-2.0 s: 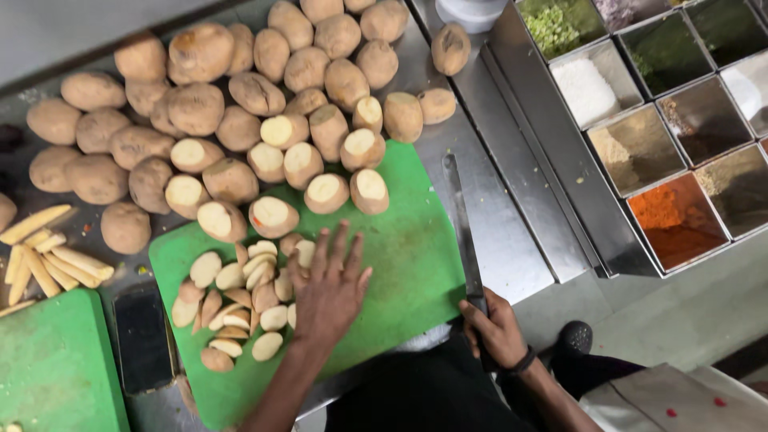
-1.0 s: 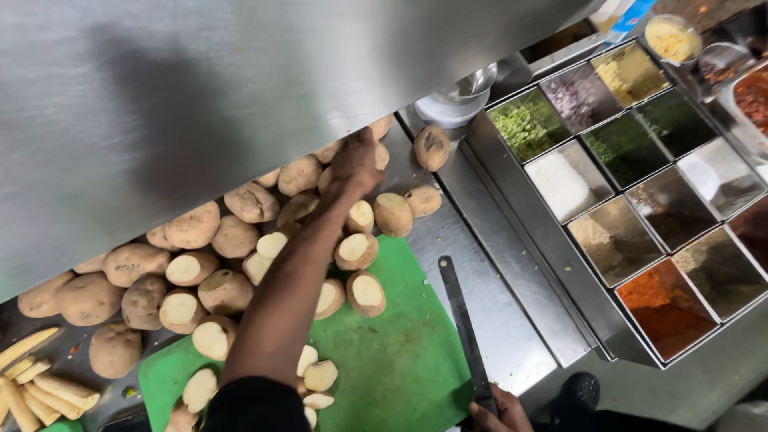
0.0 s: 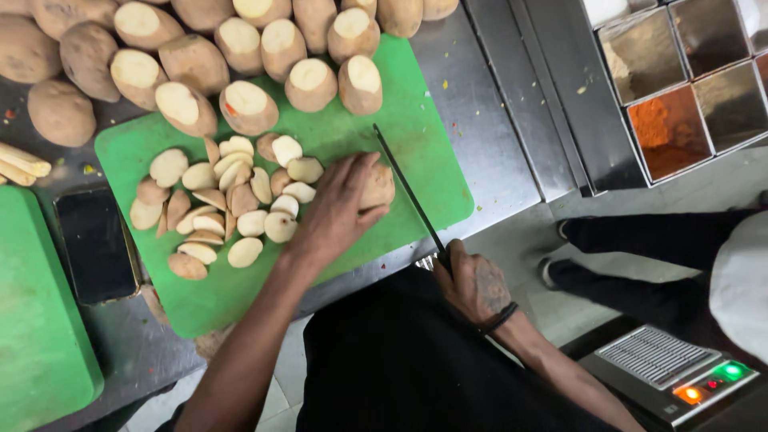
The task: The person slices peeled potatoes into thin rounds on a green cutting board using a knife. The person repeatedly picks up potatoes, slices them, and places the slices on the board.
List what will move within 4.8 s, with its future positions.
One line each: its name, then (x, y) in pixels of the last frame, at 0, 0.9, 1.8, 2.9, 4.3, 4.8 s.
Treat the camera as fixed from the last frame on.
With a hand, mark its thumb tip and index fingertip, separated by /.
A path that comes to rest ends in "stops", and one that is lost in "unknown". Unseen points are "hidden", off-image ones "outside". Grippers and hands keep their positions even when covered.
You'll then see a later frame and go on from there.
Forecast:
long kitchen knife: (416, 206) (403, 196) (412, 213) (407, 221) (409, 221) (422, 193)
brown potato: (371, 186) (370, 185) (362, 192) (367, 200) (212, 27) (212, 27)
left hand: (384, 210)/(372, 152) (380, 202)/(381, 166) (377, 216)/(345, 164) (378, 223)/(374, 179) (368, 161)/(369, 139) (351, 98)/(350, 81)
right hand: (434, 262)/(451, 257) (425, 261)/(444, 258) (435, 271)/(450, 265) (427, 280)/(439, 282) (423, 257)/(436, 241) (441, 249)/(451, 240)

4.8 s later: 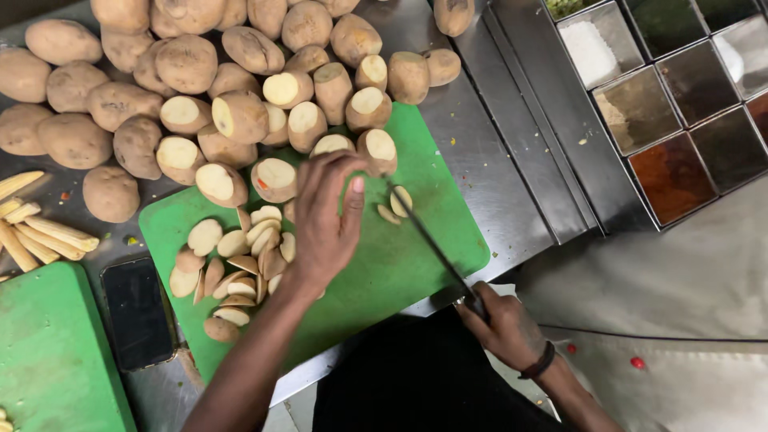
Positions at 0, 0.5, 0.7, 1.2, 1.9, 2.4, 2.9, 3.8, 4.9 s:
long kitchen knife: (439, 254) (457, 223) (461, 222) (458, 220) (464, 224) (450, 259) (432, 282) (422, 295) (418, 281)
brown potato: (306, 24) (306, 24) (306, 24) (306, 24) (320, 4) (387, 272) (388, 266) (383, 257) (383, 263)
thin potato slice: (401, 200) (344, 232) hidden hidden hidden hidden hidden hidden hidden
thin potato slice: (388, 215) (323, 241) hidden hidden hidden hidden hidden hidden hidden
left hand: (368, 184)/(366, 168) (358, 258)/(357, 239) (345, 264)/(342, 249) (334, 203)/(323, 186) (347, 25)/outside (411, 293)/(396, 249) (399, 297)/(395, 251) (395, 279)/(392, 245) (393, 290)/(388, 255)
right hand: (462, 310)/(472, 299) (453, 276)/(458, 281) (457, 270)/(467, 279) (458, 266)/(463, 271) (462, 270)/(462, 270) (456, 314)/(467, 317) (456, 343)/(472, 335) (433, 342)/(450, 335) (447, 349)/(466, 341)

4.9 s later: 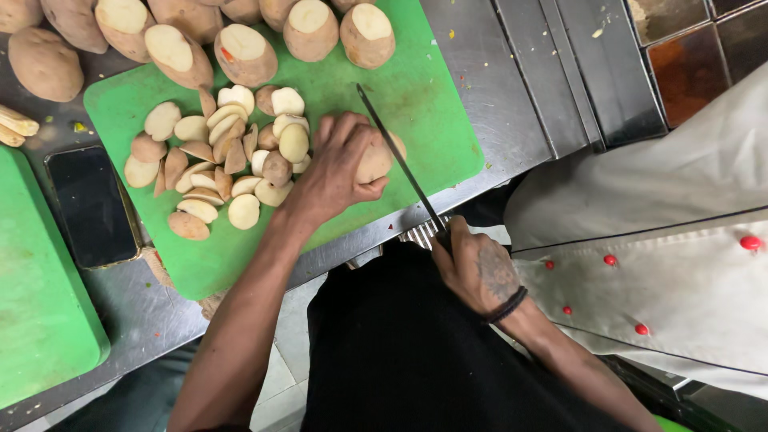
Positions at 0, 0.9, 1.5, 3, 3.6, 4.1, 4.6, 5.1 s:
long kitchen knife: (408, 174) (403, 184) (461, 140) (481, 125) (484, 136) (480, 129) (454, 132) (419, 170)
brown potato: (370, 157) (368, 167) (341, 150) outside outside outside hidden hidden
brown potato: hidden hidden hidden hidden hidden outside (381, 137) (377, 148)
thin potato slice: (397, 146) (397, 146) (397, 146) (277, 120) hidden hidden hidden hidden
thin potato slice: hidden (401, 143) (401, 143) (306, 140) hidden hidden hidden hidden
left hand: (381, 182)/(376, 139) (377, 189)/(369, 136) (367, 161)/(341, 106) (341, 136)/(327, 112) outside outside (388, 181)/(373, 120) (377, 181)/(375, 116)
right hand: (434, 244)/(455, 237) (424, 244)/(440, 239) (453, 195)/(456, 199) (463, 175)/(463, 184) (461, 188)/(461, 183) (458, 174)/(457, 179) (448, 192)/(461, 201) (436, 232)/(455, 228)

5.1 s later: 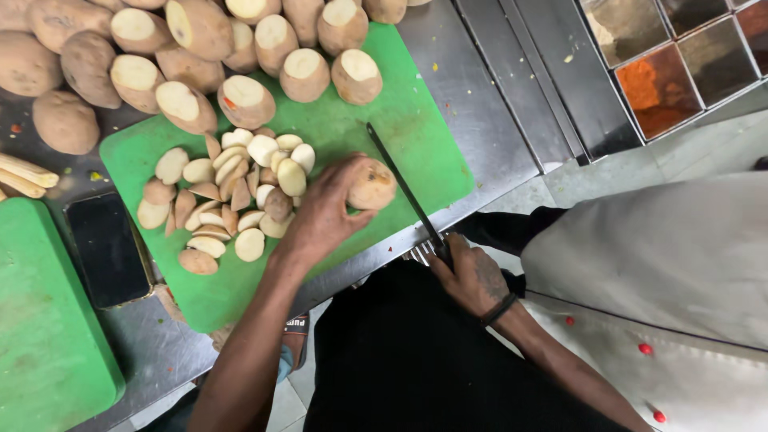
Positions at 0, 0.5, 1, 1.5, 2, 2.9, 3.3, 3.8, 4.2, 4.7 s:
long kitchen knife: (412, 200) (406, 194) (402, 199) (401, 202) (401, 198) (397, 200) (395, 201) (396, 205) (419, 217) (412, 206)
brown potato: (370, 185) (369, 180) (368, 184) (368, 183) (358, 186) (363, 185) (365, 190) (367, 186) (338, 161) (399, 38)
left hand: (373, 214)/(367, 156) (381, 198)/(375, 167) (379, 191)/(374, 166) (382, 193)/(371, 161) (378, 193)/(338, 155) (374, 205)/(365, 159) (374, 205)/(367, 158) (378, 208)/(369, 156) (367, 186)/(355, 124) (437, 49)/(451, 32)
right hand: (432, 257)/(450, 252) (435, 262)/(452, 253) (430, 266)/(448, 258) (426, 259)/(439, 253) (423, 256)/(438, 245) (429, 267)/(446, 253) (424, 268)/(440, 247) (418, 260)/(433, 258) (437, 260)/(441, 269) (437, 245)/(434, 227)

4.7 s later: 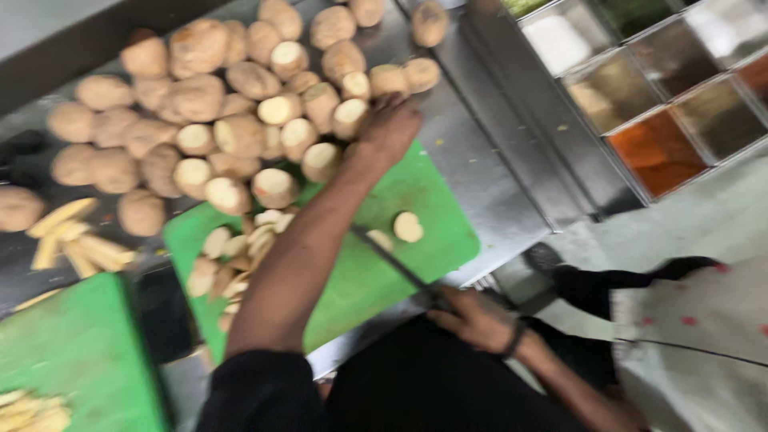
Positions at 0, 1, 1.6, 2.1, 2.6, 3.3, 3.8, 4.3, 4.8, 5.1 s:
long kitchen knife: (406, 274) (447, 206) (462, 195) (471, 206) (453, 199) (406, 271) (390, 270) (396, 272) stops
oval brown potato: (428, 24) (428, 24) (428, 24) outside (374, 250) (360, 244) (360, 241) (359, 239) (361, 266) (364, 254)
thin potato slice: (408, 227) (320, 235) hidden hidden hidden hidden hidden hidden hidden hidden
thin potato slice: (379, 241) (304, 254) hidden hidden hidden hidden hidden hidden hidden hidden
left hand: (420, 129)/(432, 113) (360, 247)/(359, 233) (330, 163)/(326, 145) outside (381, 259)/(357, 224) (364, 271)/(352, 235) (363, 262)/(354, 231) (367, 260)/(345, 231) (370, 288)/(329, 251) (369, 284)/(355, 243)
right hand: (430, 311)/(429, 292) (449, 261)/(453, 267) (458, 247)/(452, 253) (460, 252)/(454, 252) (440, 243)/(441, 253) (431, 329)/(450, 320) (420, 333)/(437, 324) (423, 330)/(438, 332) (422, 325)/(441, 324) (424, 326)/(442, 322)

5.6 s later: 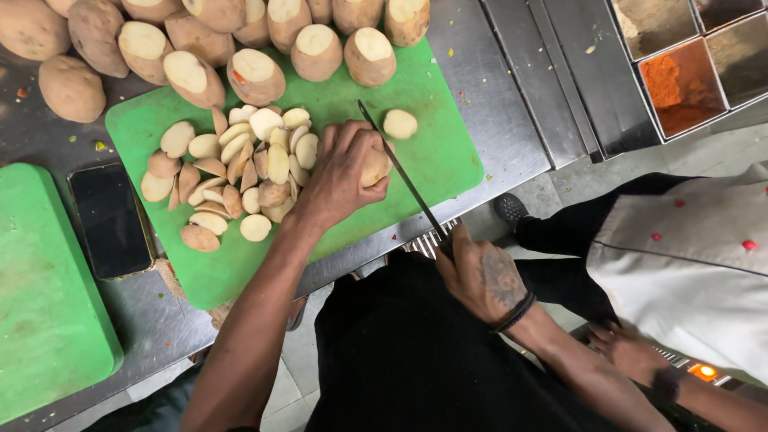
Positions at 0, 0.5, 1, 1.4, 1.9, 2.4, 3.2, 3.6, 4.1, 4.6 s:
long kitchen knife: (410, 186) (407, 191) (426, 198) (440, 206) (427, 202) (437, 171) (441, 134) (461, 137) (462, 132) (458, 152)
oval brown potato: (371, 166) (374, 161) (369, 170) (372, 133) (437, 70) stops
brown potato: (31, 29) (31, 29) (31, 29) (31, 29) (31, 29) (31, 29) (31, 29) (31, 29) outside (393, 164)
thin potato slice: (400, 124) (400, 124) (400, 124) (400, 124) (400, 124) (400, 124) (287, 156) hidden hidden hidden
thin potato slice: hidden (411, 148) (411, 148) (411, 148) (411, 148) (411, 148) (312, 191) (323, 187) stops
left hand: (382, 185)/(380, 147) (384, 187)/(373, 135) (388, 196)/(360, 144) (399, 154)/(370, 93) (443, 83)/(451, 40) (379, 150)/(378, 110) (292, 161)/(280, 134) (3, 14)/outside (5, 40)/outside (405, 191)/(390, 120)
right hand: (440, 254)/(461, 245) (423, 249)/(439, 242) (442, 247)/(449, 260) (453, 248)/(454, 251) (450, 247)/(455, 251) (464, 229)/(467, 224) (440, 195)/(443, 205) (452, 197)/(449, 202) (455, 186)/(452, 196) (459, 217)/(468, 222)

